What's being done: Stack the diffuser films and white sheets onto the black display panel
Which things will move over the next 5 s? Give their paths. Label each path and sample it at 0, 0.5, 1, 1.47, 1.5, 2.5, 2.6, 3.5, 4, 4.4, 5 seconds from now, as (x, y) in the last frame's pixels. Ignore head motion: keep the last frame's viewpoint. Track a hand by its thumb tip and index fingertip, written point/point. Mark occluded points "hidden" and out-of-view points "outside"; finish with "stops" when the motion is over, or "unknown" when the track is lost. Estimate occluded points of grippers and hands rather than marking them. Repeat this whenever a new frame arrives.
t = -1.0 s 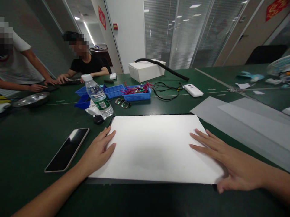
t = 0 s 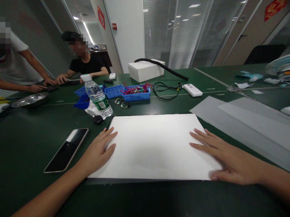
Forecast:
right hand: (210, 177)/(194, 145) (215, 186)/(194, 146) (208, 166)/(194, 142) (207, 161)/(194, 141) (207, 161)/(194, 141) (209, 156)/(196, 150) stops

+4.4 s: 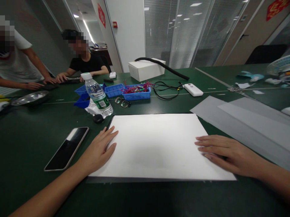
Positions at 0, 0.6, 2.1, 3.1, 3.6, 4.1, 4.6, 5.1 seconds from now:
right hand: (211, 155)/(198, 151) (210, 156)/(198, 151) (210, 155)/(198, 150) (208, 169)/(193, 152) (207, 183)/(187, 154) (207, 179)/(190, 157) (209, 179)/(191, 156) (214, 133)/(213, 119)

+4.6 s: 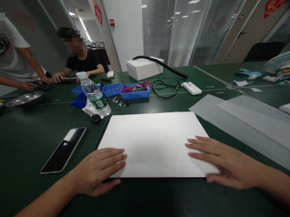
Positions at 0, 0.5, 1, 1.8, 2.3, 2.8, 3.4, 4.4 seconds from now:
translucent diffuser film: (242, 128) (242, 128) (244, 129) (242, 129) (243, 129) (240, 123) (204, 134) (193, 138)
left hand: (114, 177)/(129, 164) (115, 176)/(128, 165) (117, 174)/(126, 165) (117, 174)/(125, 166) (116, 172)/(126, 165) (116, 172)/(126, 165) (116, 169)/(126, 165) (117, 168)/(126, 165)
right hand: (207, 178)/(190, 156) (213, 132)/(211, 118) (213, 131)/(210, 120) (215, 128)/(217, 120) (221, 124)/(221, 124) (230, 121)/(228, 123) (211, 152)/(199, 145) (206, 143)/(197, 134)

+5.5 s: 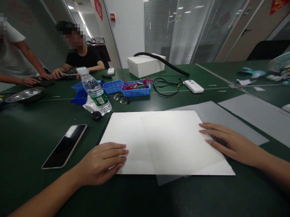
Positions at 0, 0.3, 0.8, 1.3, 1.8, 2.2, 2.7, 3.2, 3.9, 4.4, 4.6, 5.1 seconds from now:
translucent diffuser film: (196, 136) (196, 136) (195, 136) (196, 135) (195, 135) (195, 136) (195, 136) (184, 146) (187, 144) (186, 142) (186, 140) (180, 140)
left hand: (119, 162)/(127, 161) (119, 161)/(127, 161) (120, 160)/(128, 160) (118, 161)/(127, 160) (119, 159)/(127, 160) (120, 159)/(128, 160) (119, 160)/(127, 160) (121, 175)/(128, 160) (121, 175)/(131, 151) (119, 173)/(132, 153) (121, 178)/(133, 151) (118, 182)/(133, 153)
right hand: (210, 143)/(199, 132) (210, 143)/(199, 133) (210, 143)/(199, 133) (210, 143)/(199, 133) (210, 143)/(199, 133) (210, 143)/(199, 133) (210, 143)/(199, 133) (204, 163)/(191, 142) (201, 174)/(187, 146) (201, 168)/(189, 145) (196, 169)/(187, 146) (201, 172)/(186, 152)

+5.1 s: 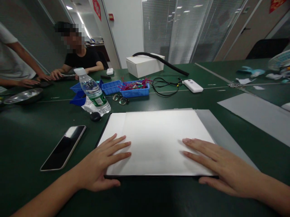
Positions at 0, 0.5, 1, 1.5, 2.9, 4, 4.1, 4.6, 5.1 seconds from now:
translucent diffuser film: (179, 140) (166, 140) (159, 139) (157, 139) (155, 138) stops
left hand: (117, 183)/(132, 154) (118, 184)/(131, 155) (117, 180)/(130, 156) (115, 177)/(128, 154) (117, 145)/(119, 134) stops
right hand: (200, 173)/(185, 153) (202, 160)/(189, 148) (207, 149)/(198, 140) (205, 152)/(194, 143) (209, 140)/(203, 129) (208, 140)/(203, 126) (208, 141)/(203, 126) (205, 145)/(198, 128) (205, 143)/(199, 127)

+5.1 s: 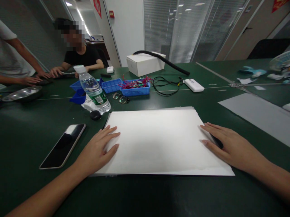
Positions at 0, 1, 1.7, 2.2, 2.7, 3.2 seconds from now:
translucent diffuser film: (154, 138) (154, 138) (153, 138) (154, 137) (153, 137) (156, 132)
right hand: (205, 143)/(200, 127) (203, 149)/(198, 129) (210, 135)/(202, 126) (204, 141)/(201, 127) (209, 138)/(203, 126) (219, 131)/(215, 120)

